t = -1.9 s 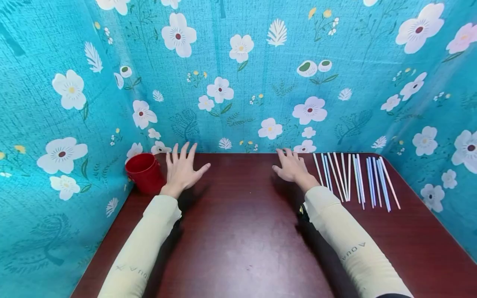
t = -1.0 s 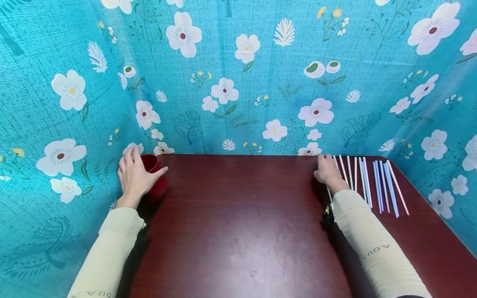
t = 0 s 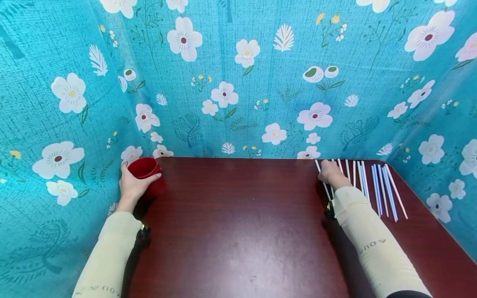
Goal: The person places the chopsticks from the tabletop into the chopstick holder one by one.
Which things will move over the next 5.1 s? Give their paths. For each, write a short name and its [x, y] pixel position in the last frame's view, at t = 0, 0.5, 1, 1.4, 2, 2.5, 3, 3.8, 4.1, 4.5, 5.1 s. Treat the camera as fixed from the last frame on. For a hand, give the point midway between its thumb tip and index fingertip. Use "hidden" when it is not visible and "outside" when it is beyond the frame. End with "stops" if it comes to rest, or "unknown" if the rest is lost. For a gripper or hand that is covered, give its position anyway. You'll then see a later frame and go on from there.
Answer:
red cup chopstick holder: [148, 177] [147, 177] [148, 177] [151, 178] [158, 179] [169, 179] [177, 178] [200, 178] [207, 180] [215, 181] [228, 183]
pale green straw-like chopstick: [324, 184] [327, 183] [332, 185] [338, 188] [335, 185] [332, 181] [327, 176] [318, 172] [322, 171] [319, 163] [304, 149]
left hand: [144, 168] [146, 169] [147, 169] [150, 171] [159, 171] [171, 170] [181, 169] [204, 171] [210, 174] [219, 175] [232, 175]

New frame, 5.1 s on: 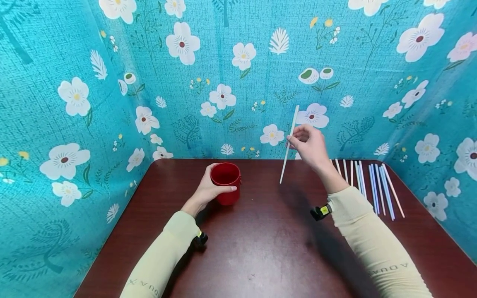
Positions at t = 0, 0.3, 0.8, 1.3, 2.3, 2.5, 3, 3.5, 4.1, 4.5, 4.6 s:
red cup chopstick holder: [226, 183] [231, 184] [240, 186] [246, 187] [251, 189] stops
pale green straw-like chopstick: [289, 144] [284, 140] [275, 138] [266, 142] [260, 160] [260, 161] [258, 162] [257, 164] stops
left hand: [230, 175] [236, 176] [244, 176] [250, 177] [258, 182] stops
right hand: [294, 135] [290, 132] [281, 130] [271, 135] [264, 154] [264, 156] [262, 161] [259, 163] [271, 157] [286, 152] [290, 153]

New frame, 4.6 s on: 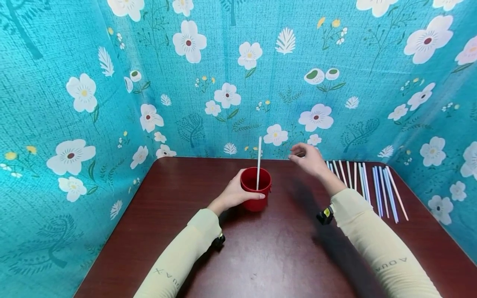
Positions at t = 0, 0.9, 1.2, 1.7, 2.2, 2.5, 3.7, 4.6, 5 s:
light blue straw-like chopstick: [328, 166] [328, 166] [328, 166] [332, 186] [327, 183] [327, 186] [328, 195] [327, 192] [321, 182]
right hand: [294, 153] [323, 167] [329, 170] [331, 172] [328, 174] [327, 177] [320, 185] [317, 179] [312, 171]

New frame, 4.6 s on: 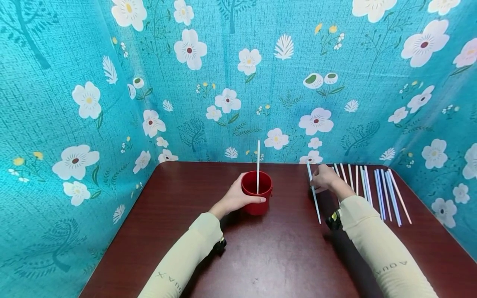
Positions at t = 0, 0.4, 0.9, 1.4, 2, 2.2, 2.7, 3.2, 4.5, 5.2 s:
light blue straw-like chopstick: [314, 193] [310, 183] [303, 168] [297, 153] [292, 140] [289, 141] [282, 148] [275, 154] [263, 161] [260, 165]
right hand: [318, 182] [313, 174] [308, 159] [302, 145] [299, 134] [296, 135] [289, 143] [281, 149] [268, 158] [264, 164]

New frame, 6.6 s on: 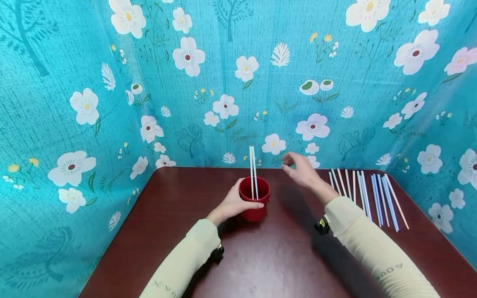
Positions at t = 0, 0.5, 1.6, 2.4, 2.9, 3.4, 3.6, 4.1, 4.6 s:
lavender-blue straw-like chopstick: [332, 185] [332, 185] [332, 185] [336, 198] [332, 200] [330, 199] [329, 200] [327, 200] [324, 200]
right hand: [286, 163] [305, 165] [332, 178] [337, 184] [335, 189] [332, 192] stops

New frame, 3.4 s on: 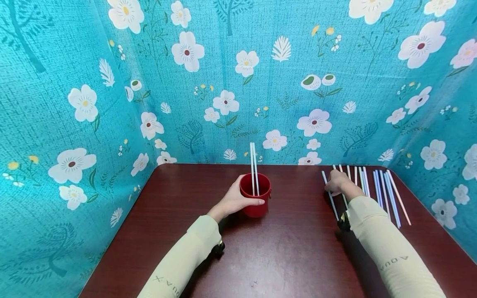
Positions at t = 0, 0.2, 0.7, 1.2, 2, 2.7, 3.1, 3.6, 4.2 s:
lavender-blue straw-like chopstick: [330, 196] [330, 197] [328, 197] [325, 197] [317, 197] [305, 181] [297, 169] [286, 160] [278, 145]
right hand: [333, 188] [332, 186] [330, 188] [330, 187] [322, 182] [315, 167] [310, 157] [301, 146] [292, 135]

